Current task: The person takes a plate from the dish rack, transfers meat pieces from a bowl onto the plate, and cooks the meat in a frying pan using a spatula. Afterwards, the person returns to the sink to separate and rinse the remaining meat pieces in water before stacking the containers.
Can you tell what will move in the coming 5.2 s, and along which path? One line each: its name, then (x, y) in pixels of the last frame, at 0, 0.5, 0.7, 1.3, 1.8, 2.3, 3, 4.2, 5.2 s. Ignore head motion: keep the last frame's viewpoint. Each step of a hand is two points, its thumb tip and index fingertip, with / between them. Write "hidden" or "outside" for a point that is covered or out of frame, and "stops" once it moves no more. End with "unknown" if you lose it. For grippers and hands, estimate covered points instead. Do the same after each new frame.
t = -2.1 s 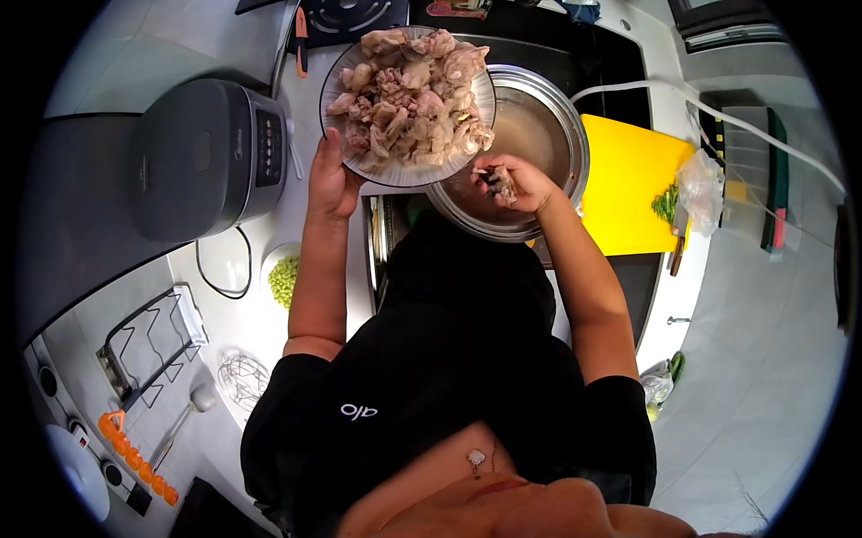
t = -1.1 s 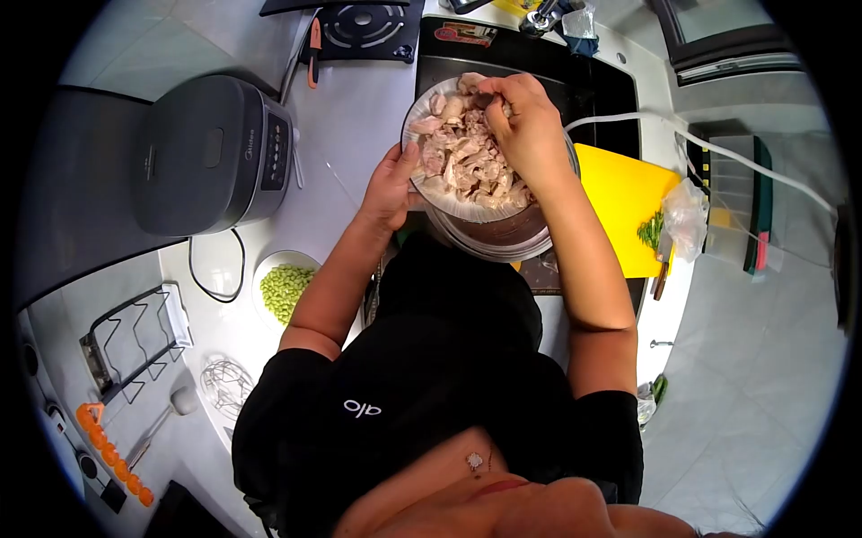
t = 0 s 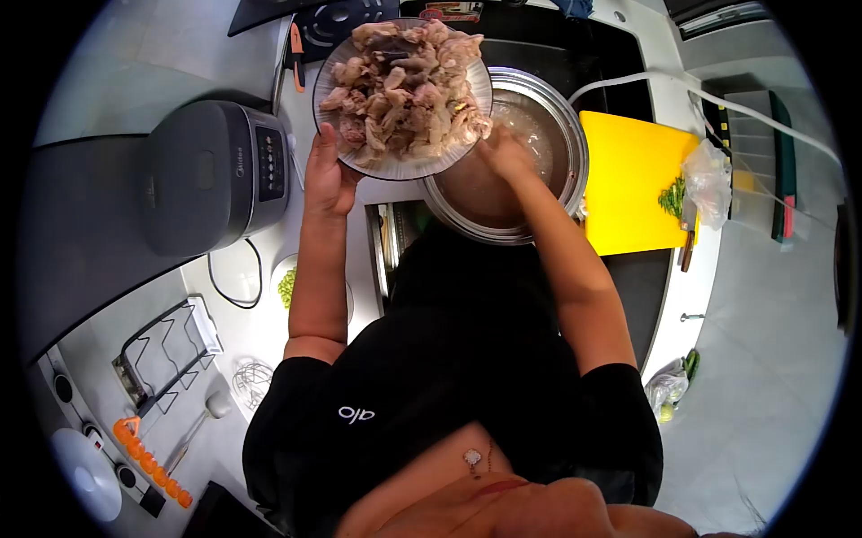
glass plate of meat pieces: (403, 100) (390, 103) (396, 104) (408, 112) (437, 124) (416, 108) (359, 126) (361, 133) (354, 133)
small handful of meat pieces: hidden hidden hidden (520, 129) (446, 70) hidden hidden hidden hidden
left hand: (322, 124)/(346, 111) (312, 132)/(336, 119) (318, 129)/(343, 115) (333, 131)/(358, 120) (367, 136)/(389, 131) (341, 127)/(367, 117) (311, 163)/(330, 152) (311, 164)/(328, 162) (433, 154)/(411, 130)
right hand: (479, 146)/(498, 122) (465, 194)/(463, 186) (483, 207)/(476, 203) (533, 124)/(508, 112) (470, 81)/(459, 65) (511, 88)/(503, 74) (491, 128)/(491, 111) (471, 192)/(468, 192) (544, 152)/(547, 137)

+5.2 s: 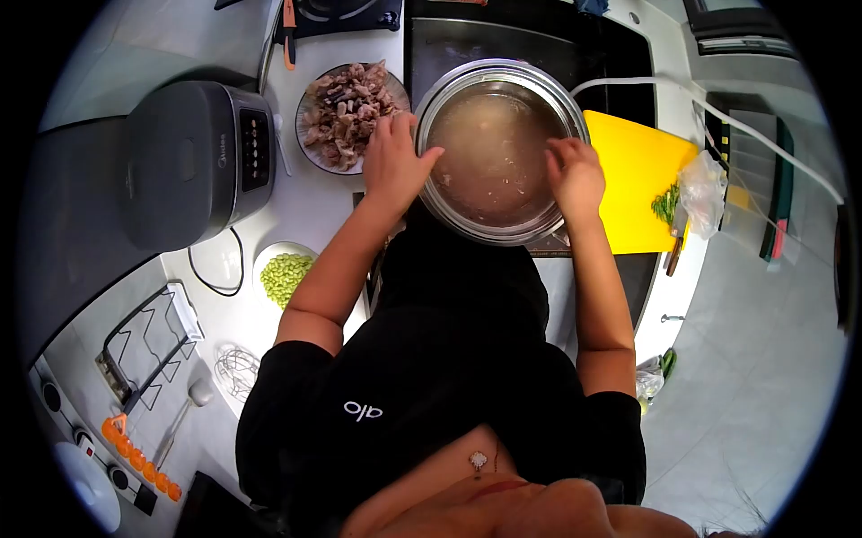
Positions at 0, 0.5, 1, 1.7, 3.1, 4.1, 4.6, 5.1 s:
steel mesh colander: (501, 152) (501, 147) (516, 134) (504, 142) (542, 138) (560, 134) (569, 136) (563, 124)
left hand: (434, 149)/(412, 122) (431, 123)/(423, 105) (432, 111)/(428, 82) (420, 129)/(417, 102) (447, 140)/(443, 109) (447, 132)/(446, 101) (463, 139)/(464, 111) (448, 124)/(444, 93)
right hand: (550, 155)/(555, 141) (579, 147)/(589, 132) (608, 143)/(617, 132) (502, 107)/(498, 94) (517, 178)/(516, 145) (562, 166)/(553, 147) (521, 167)/(528, 160) (560, 151)/(559, 146)

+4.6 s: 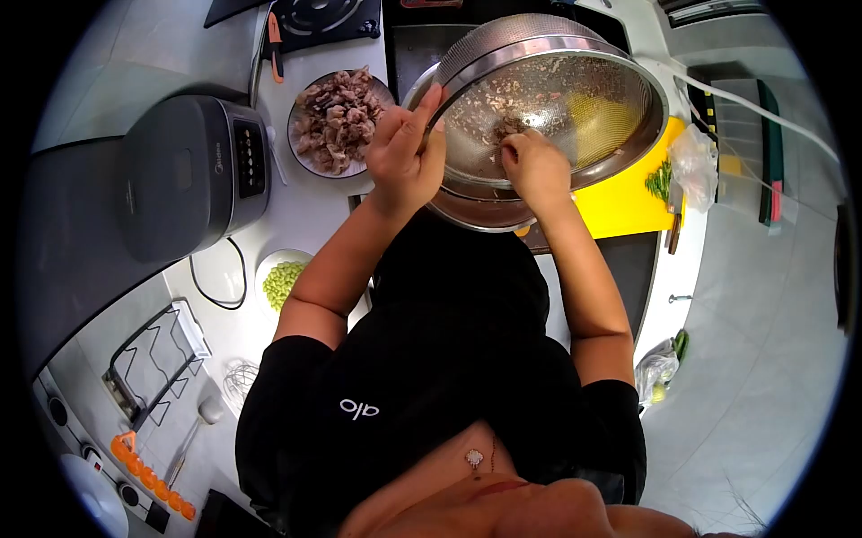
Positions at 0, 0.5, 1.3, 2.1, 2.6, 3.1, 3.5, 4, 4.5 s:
steel mesh colander: (543, 105) (534, 94) (502, 92) (501, 106) (504, 69) (544, 72) (583, 68) (697, 115) (710, 161)
translucent plastic bag: (694, 167) (694, 167) (694, 167) (694, 167) (694, 167) (718, 156) (638, 150) (629, 187) (630, 181)
left hand: (440, 118)/(437, 89) (426, 106)/(418, 76) (410, 102)/(398, 70) (397, 117)/(389, 93) (425, 111)/(417, 88) (505, 139)/(483, 112) (535, 116)/(526, 92) (653, 106)/(651, 85) (669, 152)/(682, 151)
right hand: (506, 150)/(512, 143) (541, 130)/(540, 125) (526, 114)/(525, 104) (459, 90)/(442, 63) (712, 195)/(720, 200) (731, 172)/(732, 163) (635, 197)/(634, 181) (676, 179)/(667, 174) (679, 179)/(677, 173)

